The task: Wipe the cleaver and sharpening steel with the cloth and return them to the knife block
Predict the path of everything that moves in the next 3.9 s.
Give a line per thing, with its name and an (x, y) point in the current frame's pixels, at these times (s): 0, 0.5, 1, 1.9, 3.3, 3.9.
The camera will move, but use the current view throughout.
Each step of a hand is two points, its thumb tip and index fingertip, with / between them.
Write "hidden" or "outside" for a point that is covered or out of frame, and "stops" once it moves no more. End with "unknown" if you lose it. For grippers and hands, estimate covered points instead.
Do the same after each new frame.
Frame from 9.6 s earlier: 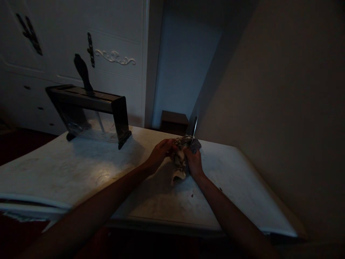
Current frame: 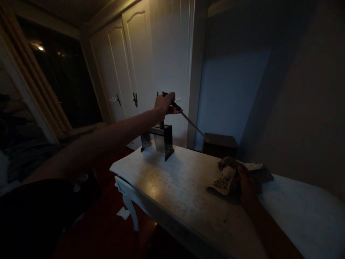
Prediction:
black-handled sharpening steel: (184, 115) (216, 154) (228, 162) (227, 167) (216, 154) (230, 166)
gray and white patterned cloth: (237, 177) (231, 173) (228, 168) (228, 170) hidden (229, 178)
left hand: (175, 98)/(171, 98) (203, 150)/(199, 149) (211, 166)/(206, 164) (205, 168)/(209, 165) (193, 154)/(194, 157) (208, 162)/(206, 163)
right hand: (237, 167)/(234, 169) (234, 162)/(230, 161) (228, 171)/(229, 163) (232, 166)/(235, 164) unknown

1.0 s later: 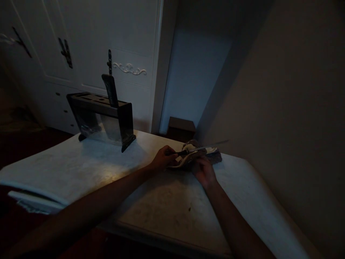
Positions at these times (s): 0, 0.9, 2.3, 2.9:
black-handled sharpening steel: (195, 150) (193, 155) (184, 141) (197, 154)
gray and white patterned cloth: (195, 155) (194, 157) hidden (195, 165)
left hand: (179, 155)/(174, 153) (172, 157)/(176, 154) (159, 142)/(160, 146) (176, 151)/(174, 152)

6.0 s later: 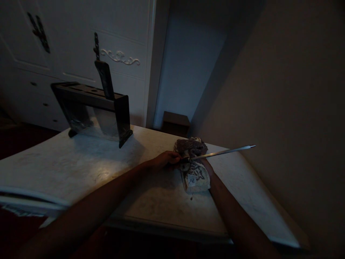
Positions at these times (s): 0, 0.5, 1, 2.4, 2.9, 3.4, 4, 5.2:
black-handled sharpening steel: (209, 155) (211, 154) (205, 140) (206, 144) (203, 143) (205, 143) (197, 141) (179, 138)
gray and white patterned cloth: hidden hidden (192, 162) hidden (189, 156) (188, 159) (190, 156) (195, 155)
left hand: (183, 161)/(181, 163) (184, 160)/(184, 159) (183, 157)/(179, 152) (180, 164)/(183, 164) (184, 163)/(182, 161) (185, 165)/(186, 162) (184, 155)/(186, 158) (158, 129)/(157, 131)

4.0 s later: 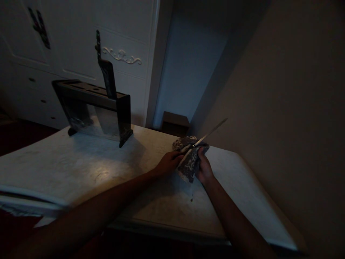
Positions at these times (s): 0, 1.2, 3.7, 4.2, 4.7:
black-handled sharpening steel: (198, 142) (180, 139) (74, 39) (81, 58) (90, 82)
left hand: (185, 156)/(187, 159) (160, 130)/(159, 131) outside outside (90, 60)/(82, 62)
right hand: (201, 148)/(191, 149) (206, 146)/(202, 145) (192, 151)/(191, 152) (191, 151)/(192, 154) (190, 151)/(191, 151)

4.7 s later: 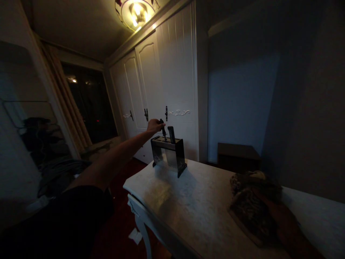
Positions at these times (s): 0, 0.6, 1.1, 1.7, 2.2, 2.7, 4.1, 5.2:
gray and white patterned cloth: (254, 204) (253, 203) (254, 206) (250, 201) (263, 197) (259, 201) hidden hidden
left hand: (165, 125)/(162, 127) (168, 131)/(163, 131) (164, 135)/(162, 134) (211, 199)/(213, 202) (210, 189)/(211, 191) (207, 186)/(209, 189) (198, 180)/(198, 181) (152, 146)/(157, 146)
right hand: (251, 190)/(256, 192) (250, 190)/(254, 191) (250, 190)/(254, 192) (252, 188)/(256, 190) (269, 180)/(281, 179) (255, 189)/(254, 176) outside (172, 158)/(179, 144)

